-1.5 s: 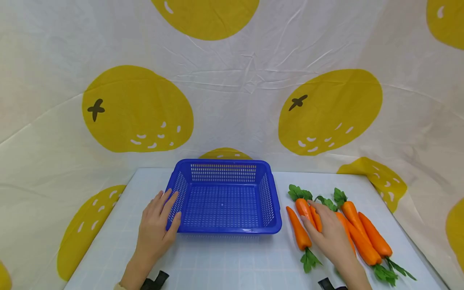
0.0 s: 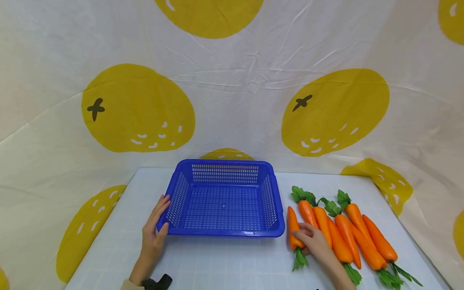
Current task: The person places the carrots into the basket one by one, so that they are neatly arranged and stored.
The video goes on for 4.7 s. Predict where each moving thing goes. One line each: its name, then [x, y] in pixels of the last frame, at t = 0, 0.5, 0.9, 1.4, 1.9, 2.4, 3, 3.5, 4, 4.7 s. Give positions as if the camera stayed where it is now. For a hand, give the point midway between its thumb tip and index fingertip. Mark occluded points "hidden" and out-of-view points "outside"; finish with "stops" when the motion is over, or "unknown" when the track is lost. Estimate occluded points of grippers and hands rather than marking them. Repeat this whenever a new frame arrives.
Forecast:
orange carrot with green leaves: [294, 230] [295, 226] [295, 226] [297, 218] [299, 201] [278, 181] [237, 170] [207, 174] [198, 183] [200, 196]
right hand: [294, 230] [299, 225] [300, 226] [304, 218] [301, 200] [280, 181] [238, 170] [206, 173] [196, 184] [198, 197]

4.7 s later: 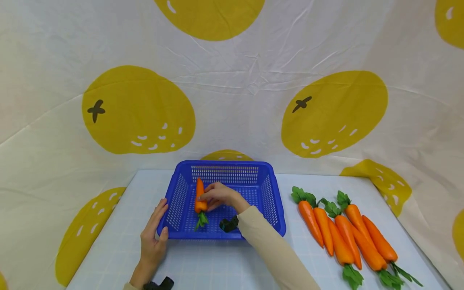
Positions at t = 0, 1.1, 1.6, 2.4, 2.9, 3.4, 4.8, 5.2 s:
orange carrot with green leaves: [200, 197] [193, 203] stops
orange carrot with green leaves: [311, 222] [311, 222] [311, 222] [311, 222] [311, 222] [311, 222] [303, 211] [305, 204]
right hand: [199, 198] [199, 200] [200, 189] [255, 194] [307, 193] [311, 206] [302, 207] [307, 199]

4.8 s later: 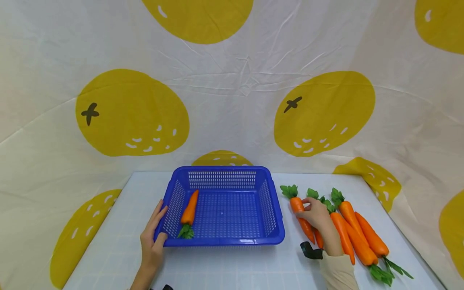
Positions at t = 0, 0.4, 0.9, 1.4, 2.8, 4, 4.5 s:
orange carrot with green leaves: [302, 217] [306, 211] [303, 203] [300, 198] [237, 176] [206, 210] [210, 216]
right hand: [301, 211] [305, 203] [305, 192] [302, 186] [241, 159] [202, 200] [206, 207]

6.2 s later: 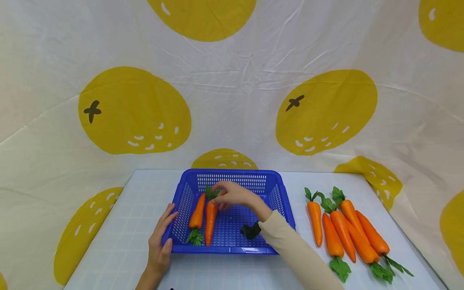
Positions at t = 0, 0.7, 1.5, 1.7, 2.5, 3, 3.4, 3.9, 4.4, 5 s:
orange carrot with green leaves: [316, 222] [316, 222] [316, 222] [316, 222] [316, 222] [316, 224] [316, 223] [316, 221] [314, 215] [304, 203]
right hand: [210, 199] [239, 180] [322, 183] [324, 187] [318, 206] [315, 207] [315, 207] [316, 201] [316, 191] [303, 174]

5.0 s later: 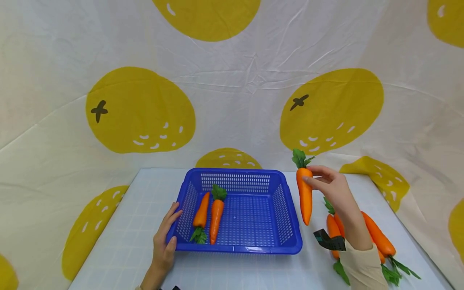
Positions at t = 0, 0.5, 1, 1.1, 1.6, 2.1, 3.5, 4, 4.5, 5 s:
orange carrot with green leaves: [305, 194] [276, 184] [245, 192] [242, 195] [238, 206] [238, 213] [230, 221] [223, 221] [218, 221] [218, 221]
right hand: [307, 173] [275, 164] [241, 175] [237, 178] [232, 191] [233, 200] [229, 207] [222, 207] stops

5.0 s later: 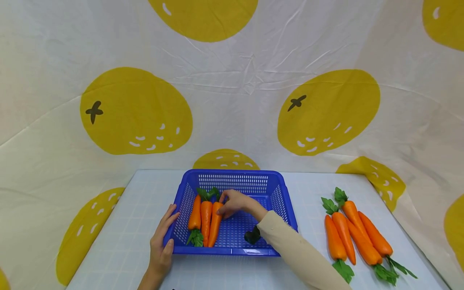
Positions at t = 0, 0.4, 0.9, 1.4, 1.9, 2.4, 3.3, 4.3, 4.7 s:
orange carrot with green leaves: [334, 240] [334, 240] [334, 240] [334, 240] [334, 240] [334, 240] [330, 241] [327, 220] [315, 197]
right hand: [217, 211] [218, 207] [226, 192] [249, 182] [299, 182] [334, 206] [328, 231] [326, 209] [312, 187]

